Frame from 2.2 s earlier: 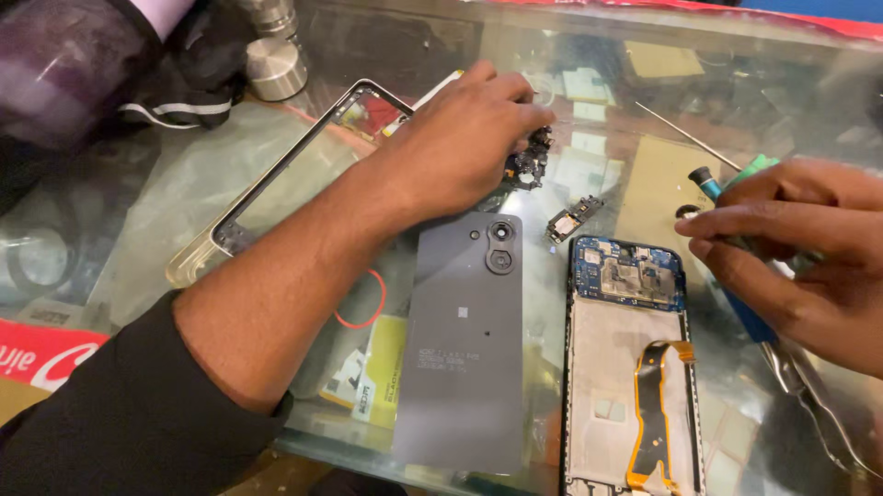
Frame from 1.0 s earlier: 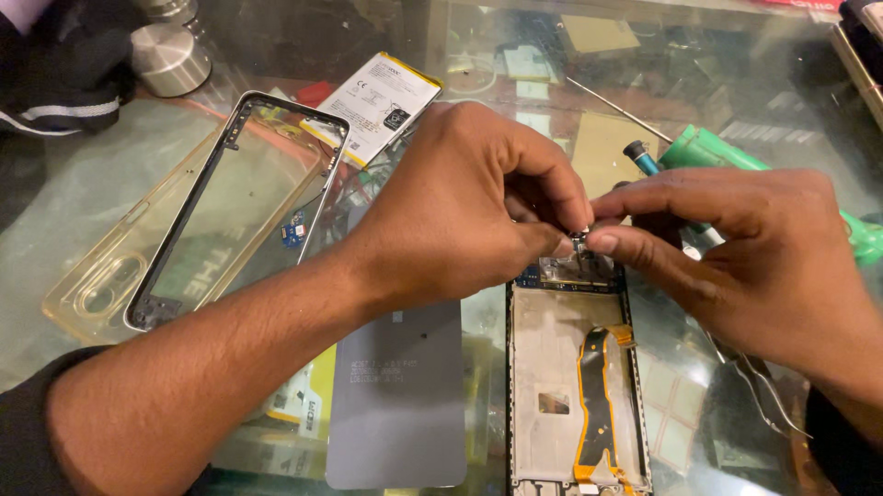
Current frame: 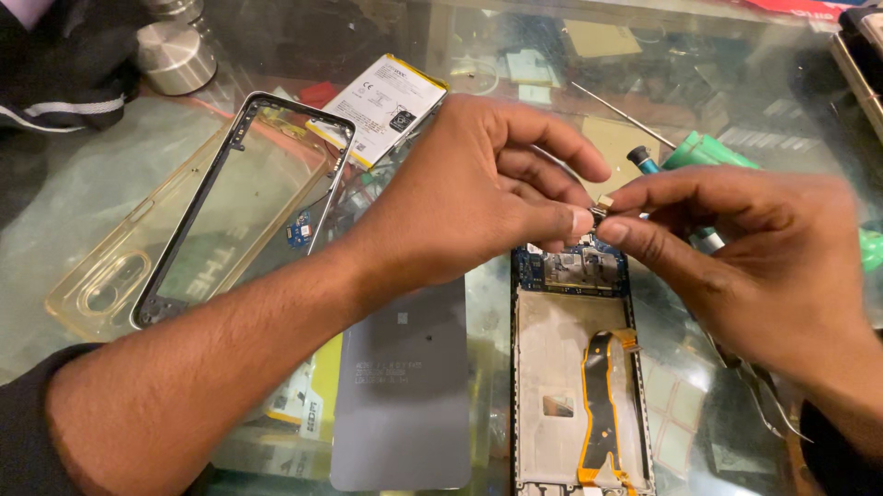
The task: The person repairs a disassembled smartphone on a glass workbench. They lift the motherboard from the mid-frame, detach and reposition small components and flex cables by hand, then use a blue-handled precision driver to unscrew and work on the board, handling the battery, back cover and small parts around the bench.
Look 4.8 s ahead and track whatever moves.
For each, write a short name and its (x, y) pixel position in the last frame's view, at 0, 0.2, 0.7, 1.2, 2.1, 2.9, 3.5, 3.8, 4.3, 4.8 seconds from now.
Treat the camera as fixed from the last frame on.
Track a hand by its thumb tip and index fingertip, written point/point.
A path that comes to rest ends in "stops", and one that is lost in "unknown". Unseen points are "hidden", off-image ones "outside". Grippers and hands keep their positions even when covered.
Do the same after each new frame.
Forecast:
square rear camera module: (597, 214) (589, 205) (560, 216) (541, 241) (541, 244) (542, 241) (539, 245) stops
left hand: (585, 219)/(597, 181) (574, 213)/(604, 191) (558, 226)/(546, 206) (522, 232)/(513, 229) (513, 227)/(521, 223) (527, 229)/(525, 223) (524, 231)/(521, 221) (519, 231)/(519, 221) (515, 224)/(519, 221) (537, 254)/(524, 219)
right hand: (610, 222)/(619, 198) (603, 220)/(611, 195) (568, 240)/(586, 213) (565, 260)/(557, 225) (577, 268)/(564, 238) (574, 271)/(563, 241) (565, 268)/(559, 237) (565, 268)/(558, 239) (591, 282)/(581, 234) (611, 285)/(595, 234)

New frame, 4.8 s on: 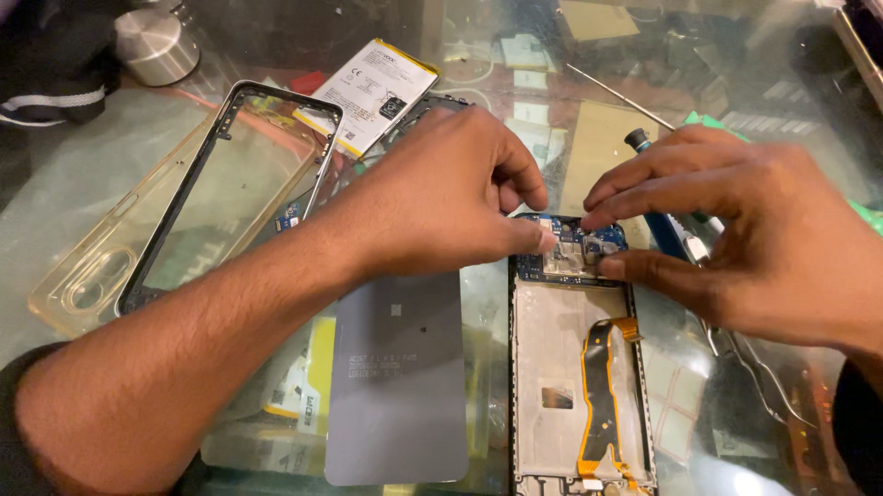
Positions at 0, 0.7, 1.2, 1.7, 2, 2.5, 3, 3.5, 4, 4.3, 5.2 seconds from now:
open phone chassis with blue motherboard: (577, 358) (577, 358) (577, 358) (577, 358) (577, 358) (577, 358) (577, 358) (586, 353) (616, 327) (623, 325) (608, 322)
square rear camera module: (535, 236) (533, 239) (533, 239) (533, 239) (533, 239) (533, 239) (533, 239) (542, 230) (589, 189) (589, 186) (587, 177)
left hand: (537, 244)/(523, 209) (532, 266)/(520, 216) (519, 238)/(522, 206) (525, 258)/(521, 230) (534, 260)/(530, 225) (516, 261)/(528, 235) (538, 269)/(526, 188) (536, 288)/(522, 211) (601, 242)/(590, 160) (599, 193)/(577, 228) (593, 206)/(568, 221)
right hand: (612, 275)/(596, 222) (616, 289)/(596, 237) (616, 284)/(592, 251) (602, 301)/(592, 259) (601, 301)/(589, 252) (602, 308)/(590, 261) (599, 281)/(603, 189) (601, 295)/(603, 207) (657, 232)/(635, 163) (684, 211)/(651, 152) (676, 222)/(633, 158)

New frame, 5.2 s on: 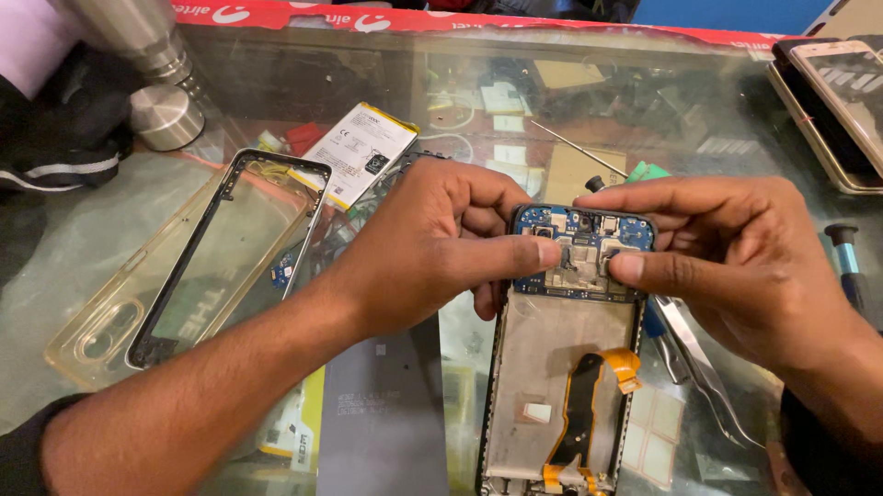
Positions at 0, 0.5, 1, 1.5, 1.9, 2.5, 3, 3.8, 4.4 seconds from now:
open phone chassis with blue motherboard: (566, 355) (565, 363) (554, 382) (557, 397) stops
square rear camera module: (544, 231) (532, 243) (519, 264) (514, 284) stops
left hand: (550, 256)/(533, 267) (544, 295)/(543, 228) (533, 300)/(526, 250) (529, 316)/(517, 262) (444, 204)/(463, 187) (403, 194)/(426, 181) (408, 197)/(419, 192) (546, 266)/(548, 252) (531, 265)/(540, 258)
right hand: (626, 264)/(588, 209) (610, 272)/(585, 219) (586, 317)/(562, 238) (584, 336)/(563, 260) (579, 333)/(561, 262) (573, 324)/(562, 261) (601, 244)/(590, 214) (586, 279)/(576, 236) (593, 281)/(585, 242)

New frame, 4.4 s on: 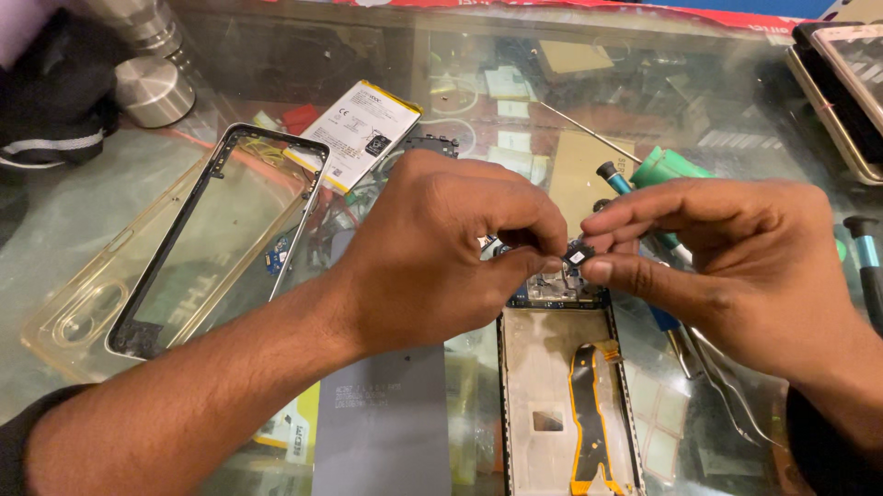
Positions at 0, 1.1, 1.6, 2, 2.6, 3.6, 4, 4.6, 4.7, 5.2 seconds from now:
small black bracket with white label: (578, 255) (479, 317) stops
tiny front camera with flex connector: hidden hidden hidden hidden (565, 234) (586, 227) (581, 231) (581, 231) (583, 226) (599, 222)
left hand: (542, 250)/(553, 242) (362, 143)/(382, 124) (386, 166)/(411, 156) (445, 176)/(444, 170) (551, 238)/(563, 221) (563, 228)/(559, 240) (564, 242)/(574, 213) (567, 234)/(559, 232) (565, 233)/(556, 234) (578, 238)/(577, 233)
right hand: (603, 269)/(596, 228) (555, 276)/(537, 240) (593, 227)/(588, 206) (597, 223)/(593, 195) (584, 248)/(581, 211) (602, 246)/(593, 221) (601, 243)/(589, 230) (611, 231)/(594, 204) (606, 250)/(608, 211) (603, 234)/(624, 195)

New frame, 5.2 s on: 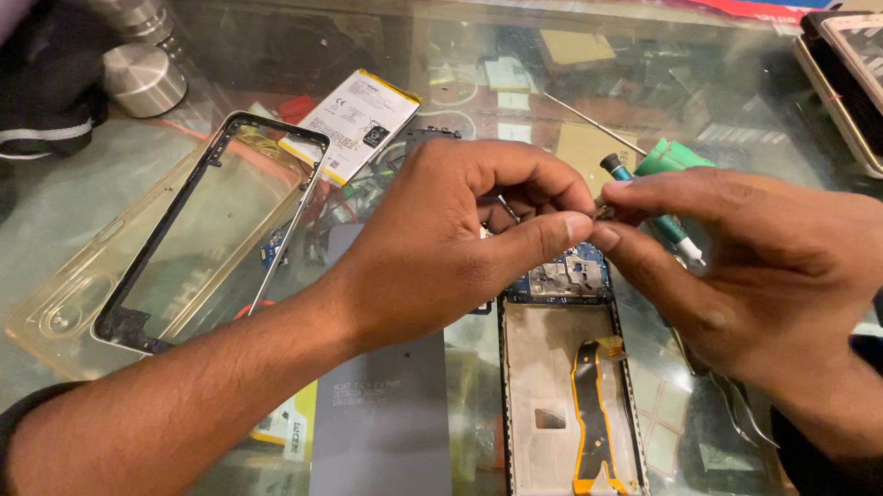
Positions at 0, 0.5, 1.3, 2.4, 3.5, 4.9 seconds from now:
tiny front camera with flex connector: (602, 211) (588, 215) (576, 217) (574, 225) (579, 213) (603, 190)
left hand: (580, 227)/(579, 223) (575, 224)/(561, 223) (556, 227)/(553, 227) (567, 252)/(555, 226) (551, 238)/(535, 233) (426, 84)/(409, 16)
right hand: (605, 223)/(627, 183) (600, 225)/(603, 203) (605, 220)/(585, 216) (592, 220)/(568, 221) (615, 208)/(590, 218) (634, 183)/(612, 187)

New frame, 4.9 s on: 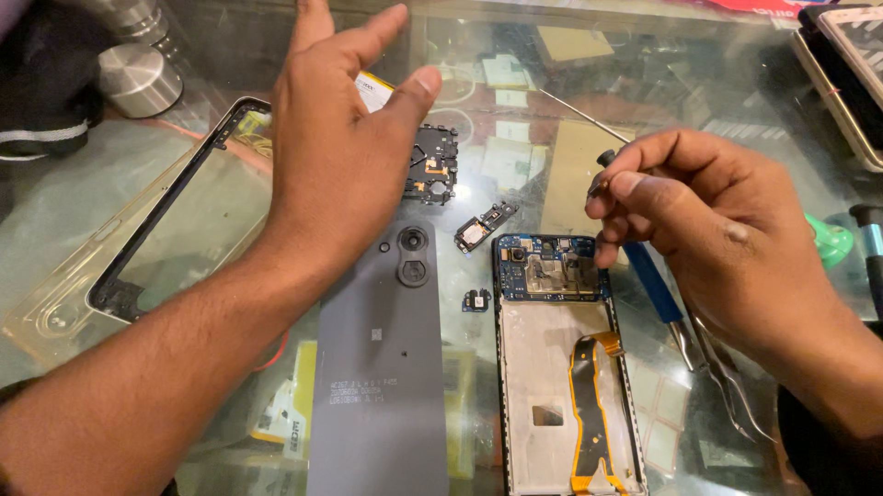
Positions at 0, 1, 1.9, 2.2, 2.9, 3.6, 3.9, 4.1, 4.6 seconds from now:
tiny front camera with flex connector: (600, 187) (564, 227) (562, 233) (580, 213) (550, 245) (554, 254) stops
left hand: (421, 82)/(403, 14) (553, 234)/(562, 221) (545, 228)/(528, 182) (534, 260)/(548, 218) (533, 288)/(525, 261) stops
right hand: (631, 180)/(609, 185) (587, 234)/(589, 218) (576, 248)/(571, 224) (598, 218)/(592, 192) (575, 257)/(556, 233) (575, 260)/(570, 245) (583, 261)/(572, 250) (591, 259)/(574, 246) (580, 253)/(568, 241)

